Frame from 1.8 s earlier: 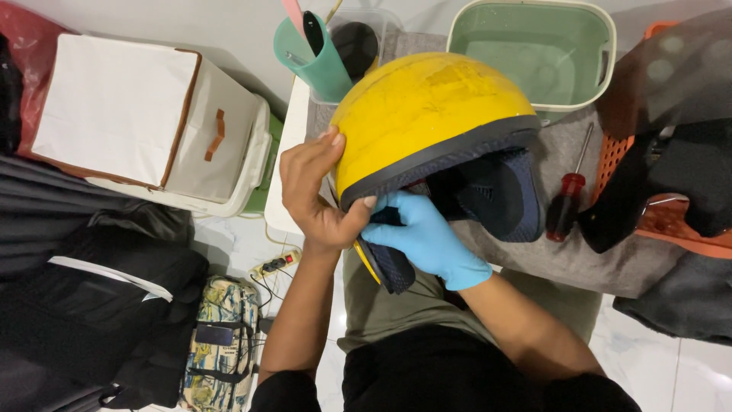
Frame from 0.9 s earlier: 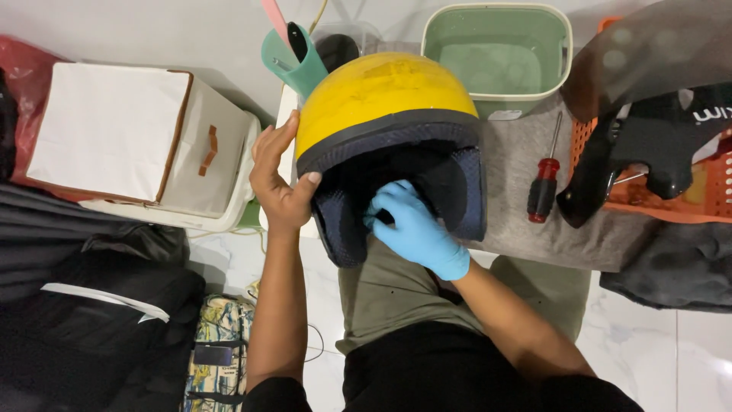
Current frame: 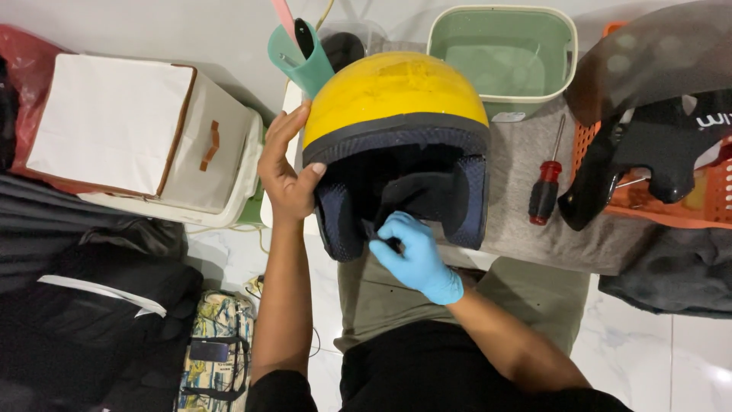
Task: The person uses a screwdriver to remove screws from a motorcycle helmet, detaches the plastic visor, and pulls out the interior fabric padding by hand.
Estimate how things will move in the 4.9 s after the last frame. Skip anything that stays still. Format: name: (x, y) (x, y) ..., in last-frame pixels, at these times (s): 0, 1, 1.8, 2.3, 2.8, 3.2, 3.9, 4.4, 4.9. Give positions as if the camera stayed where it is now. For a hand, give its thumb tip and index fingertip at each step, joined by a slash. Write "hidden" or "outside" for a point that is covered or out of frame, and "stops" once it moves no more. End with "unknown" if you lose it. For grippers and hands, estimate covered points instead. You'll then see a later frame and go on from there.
yellow motorcycle helmet with black stripes: (396, 145) (391, 150) (387, 143) (412, 149) (398, 145) (407, 152) (385, 198) (401, 163) (397, 162)
left hand: (323, 162)/(306, 109) (349, 219)/(270, 155) (369, 233)/(314, 216) (417, 244)/(348, 232) (430, 216)/(378, 168) (432, 261)/(442, 256) (431, 261)/(437, 268) (440, 313)/(438, 303) (397, 204)/(396, 155)
right hand: (372, 242)/(383, 242) (362, 230)/(361, 209) (435, 209)/(465, 167) (458, 196)/(474, 169) (491, 199)/(485, 186) (499, 197)/(480, 189) (503, 202)/(472, 198) (499, 177)/(457, 170) (439, 219)/(432, 191)

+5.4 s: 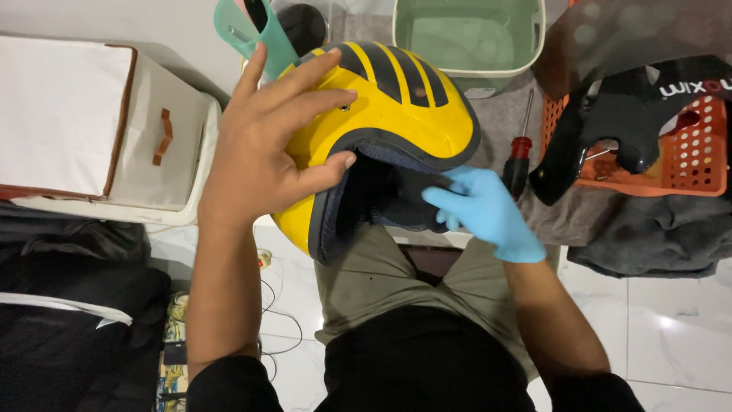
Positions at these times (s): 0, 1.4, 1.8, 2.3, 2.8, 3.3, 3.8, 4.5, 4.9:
yellow motorcycle helmet with black stripes: (368, 147) (339, 166) (337, 170) (340, 168) (343, 168) (339, 165) (343, 164) (342, 166) (344, 171)
left hand: (356, 152)/(350, 95) (406, 201)/(407, 174) (410, 205)/(407, 183) (402, 202)/(415, 192) (398, 201)/(414, 194) (397, 196)/(410, 191) (403, 198)/(413, 193) (404, 196)/(409, 193) (409, 200)/(412, 199)
right hand: (432, 195)/(427, 189) (415, 223)/(445, 206) (426, 232)/(434, 208) (423, 210)/(426, 212) (416, 220)/(442, 222) (420, 240)/(436, 209) (419, 222)/(410, 239) (422, 218)/(416, 241) (429, 215)/(418, 235)

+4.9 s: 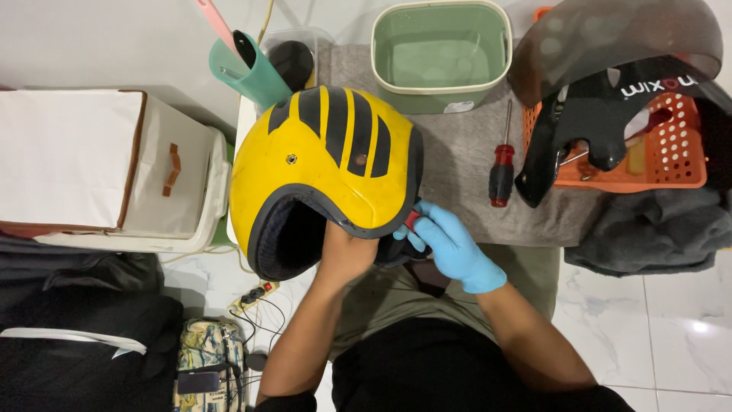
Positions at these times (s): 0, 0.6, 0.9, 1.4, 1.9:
left hand: (385, 200)/(387, 199) (386, 201)/(386, 203) (400, 221)/(397, 219) (379, 211)/(376, 206) (360, 204)/(316, 184)
right hand: (412, 217)/(404, 237) (419, 223)/(415, 238) (418, 223)/(416, 239) (422, 218)/(419, 236) (462, 214)/(444, 248)

